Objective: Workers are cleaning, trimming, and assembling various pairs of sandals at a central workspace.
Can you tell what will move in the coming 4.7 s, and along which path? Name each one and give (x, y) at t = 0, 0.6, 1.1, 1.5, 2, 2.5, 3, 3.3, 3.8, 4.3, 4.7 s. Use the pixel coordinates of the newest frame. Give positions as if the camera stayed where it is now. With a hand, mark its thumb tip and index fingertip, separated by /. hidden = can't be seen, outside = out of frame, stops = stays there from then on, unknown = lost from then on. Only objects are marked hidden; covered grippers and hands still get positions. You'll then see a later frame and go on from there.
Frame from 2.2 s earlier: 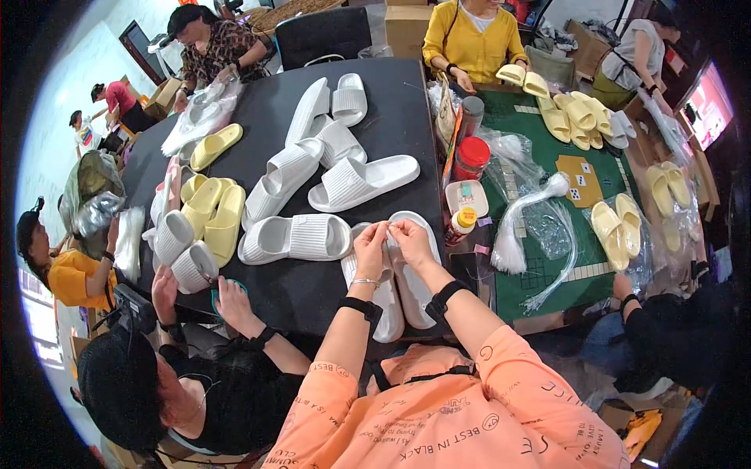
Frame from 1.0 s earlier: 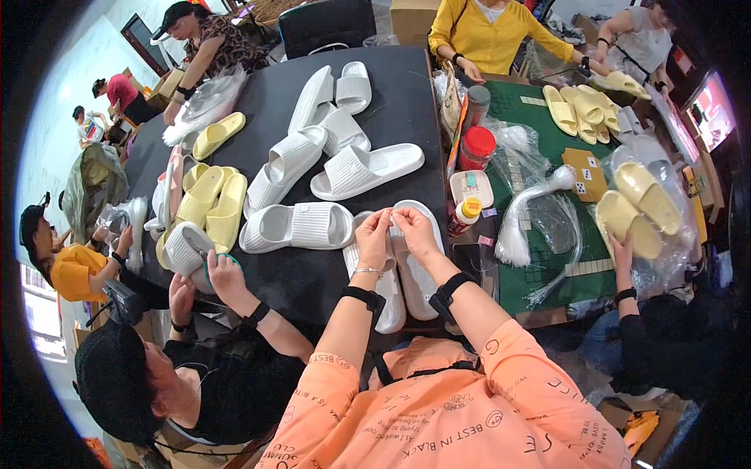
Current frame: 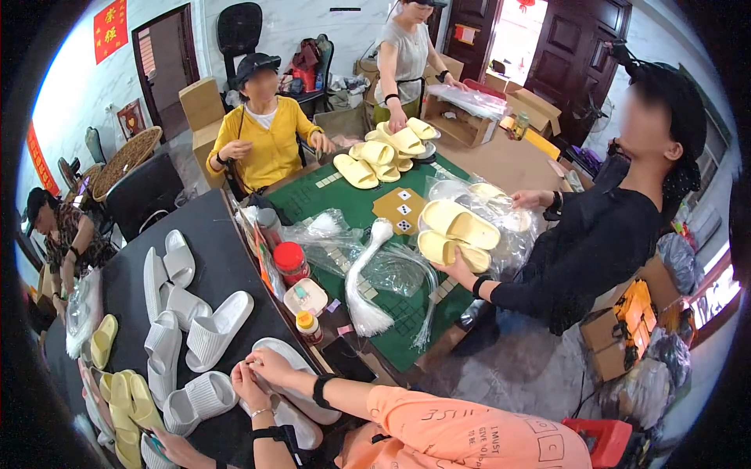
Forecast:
pair of white slide sandals: (290, 393) (282, 388) (317, 333) (459, 214) (465, 209) (421, 233) stops
white ribbed slide sandal: (211, 394) (211, 394) (211, 394) (241, 357) (241, 346) (260, 352) (290, 376) (251, 399) (255, 406) stops
white ribbed slide sandal: (181, 410) (181, 410) (181, 410) (196, 355) (199, 333) (212, 336) (280, 306) (292, 289) (272, 369) (282, 368) (282, 368)
left hand: (242, 364)/(246, 365) (244, 371)/(249, 369) (232, 382)/(231, 377) (239, 368)/(239, 375) (231, 348)/(234, 354) (253, 357)/(252, 351) (312, 404)/(278, 388) (219, 422)/(210, 416) (212, 373)/(202, 363) (358, 371)/(358, 364) (403, 366)/(395, 357)
right hand: (251, 360)/(251, 357) (284, 423)/(272, 414) (346, 349)/(332, 331) (461, 217)/(464, 210) (455, 218)/(465, 203) (385, 272)/(379, 262) (302, 320)/(309, 295) (317, 286)/(325, 267) (282, 371)/(285, 339) (415, 322)/(427, 324) (421, 336)/(427, 340)

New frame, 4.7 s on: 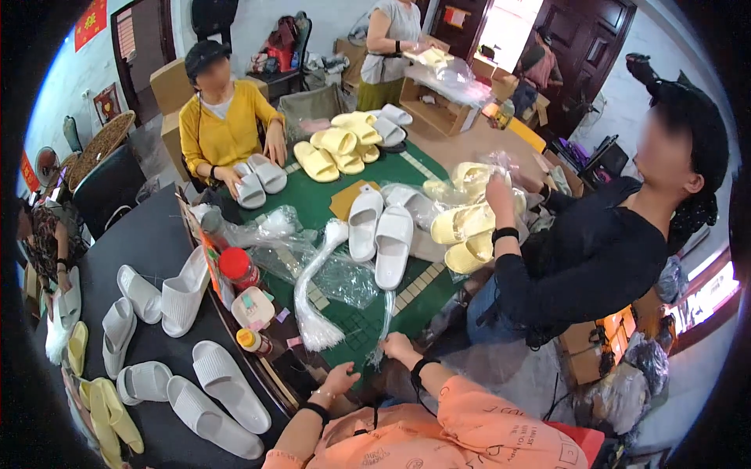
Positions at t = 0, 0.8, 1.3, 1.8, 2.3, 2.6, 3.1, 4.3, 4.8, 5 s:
left hand: (359, 374)/(352, 364) (370, 348)/(371, 350) (371, 350)/(374, 353) (369, 349)/(369, 355) (259, 420)/(263, 424) (277, 409)/(277, 411) (197, 406)/(197, 402) (202, 351)/(202, 352) (208, 353)/(209, 354) (212, 359)/(213, 362)
right hand: (381, 342)/(388, 346) (373, 341)/(373, 346) (370, 342)/(371, 346) (381, 311)/(379, 313) (377, 296)/(378, 301) (288, 385)/(285, 385) (260, 423)/(267, 430) (268, 420)/(269, 419) (255, 409)/(255, 408) (240, 397)/(238, 392)

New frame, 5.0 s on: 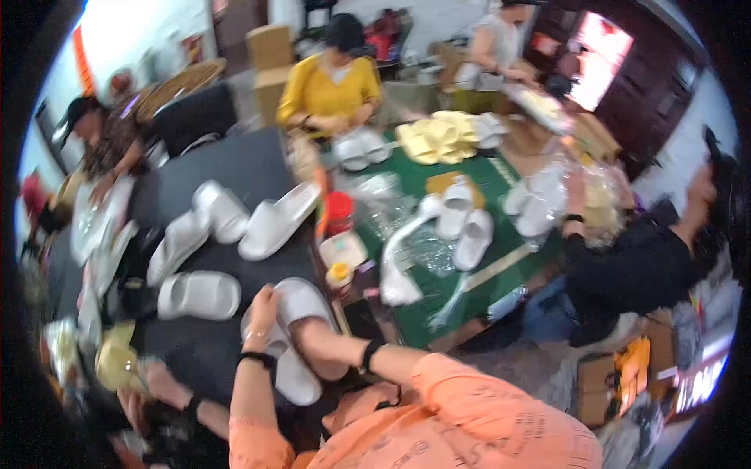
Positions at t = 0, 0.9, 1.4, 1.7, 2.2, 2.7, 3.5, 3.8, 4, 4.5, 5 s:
left hand: (280, 292)/(280, 295) (258, 297)/(263, 300) (257, 298)/(260, 297) (259, 298)/(263, 298) (257, 299)/(262, 299) (259, 299)/(263, 300) (265, 298)/(273, 296) (272, 296)/(280, 294) (265, 301)/(272, 300) stops
right hand: (300, 335)/(298, 330) (271, 301)/(270, 298) (271, 299)/(274, 302) (271, 299)/(273, 300) (272, 302)/(273, 303) (270, 303)/(273, 303) (277, 299)/(278, 301) (281, 296)/(282, 297) (271, 301)/(273, 304) stops

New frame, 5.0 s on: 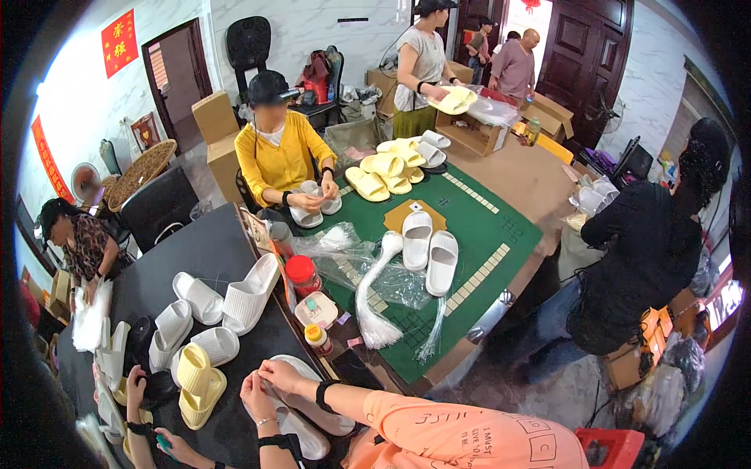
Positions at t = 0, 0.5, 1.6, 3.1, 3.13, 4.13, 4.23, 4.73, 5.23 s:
white ribbed slide sandal: (300, 431) (300, 433) (455, 276) stops
white ribbed slide sandal: (313, 395) (303, 388) (487, 281) stops
yellow slide sandal: (202, 400) (202, 400) (202, 400) (202, 400) (202, 400) (312, 407) (298, 401) (256, 396) (269, 410)
yellow slide sandal: (194, 368) (194, 368) (194, 368) (194, 368) (194, 368) (281, 334) (291, 323) (286, 324) (290, 381)
left hand: (255, 373)/(260, 373) (250, 373)/(253, 373) (282, 384)/(285, 380) (243, 346)/(221, 328) (246, 344)/(225, 325) (293, 384)/(256, 364) (284, 398)/(260, 385) (237, 432)/(234, 412) (230, 390)/(237, 397)
right hand: (261, 372)/(265, 374) (292, 424)/(279, 413) (466, 275)/(472, 270) (462, 311)/(462, 304) (460, 311)/(460, 304) (310, 361)/(294, 364) (309, 349)/(297, 346) (299, 345)/(298, 328) (299, 385)/(299, 362)

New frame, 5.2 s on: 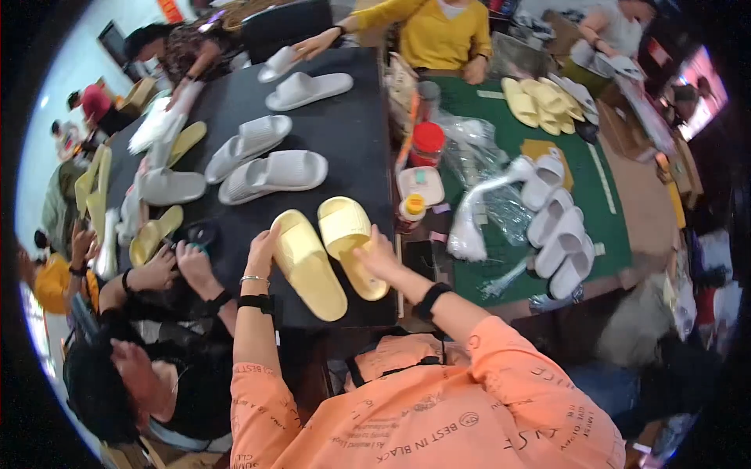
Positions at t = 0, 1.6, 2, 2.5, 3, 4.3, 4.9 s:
yellow slide sandal: (307, 263) (316, 278) stops
left hand: (279, 226)/(282, 236) (479, 287)/(476, 298) (478, 303)/(480, 304) (417, 316)/(425, 320) (371, 314)/(375, 310) (297, 215)/(300, 218) (321, 221)/(324, 226)
right hand: (356, 251)/(370, 228) (477, 288)/(474, 294) (486, 269)/(486, 273) (509, 267)/(510, 265) (396, 295)/(393, 291) (382, 298)/(380, 298) (357, 271)/(352, 266)

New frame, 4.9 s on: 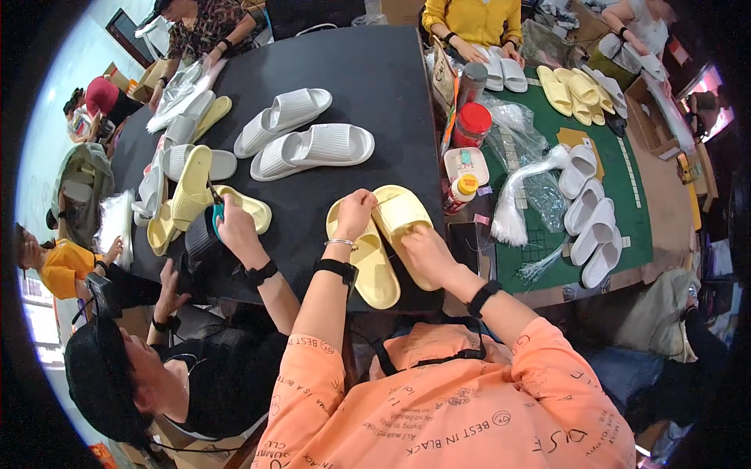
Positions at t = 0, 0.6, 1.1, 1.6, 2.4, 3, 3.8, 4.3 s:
left hand: (370, 197)/(372, 203) (373, 191)/(378, 192) (362, 188)/(368, 188) (362, 197)/(363, 192) (366, 196)/(371, 193) (366, 197)/(374, 195) (362, 198)/(368, 197) (359, 198)/(367, 199)
right hand: (409, 251)/(403, 245) (409, 243)/(407, 236) (372, 189)/(365, 197) (366, 205)/(363, 203) (377, 201)/(376, 202) (374, 201)/(374, 202) (370, 202)/(369, 204) (368, 199)/(367, 202)

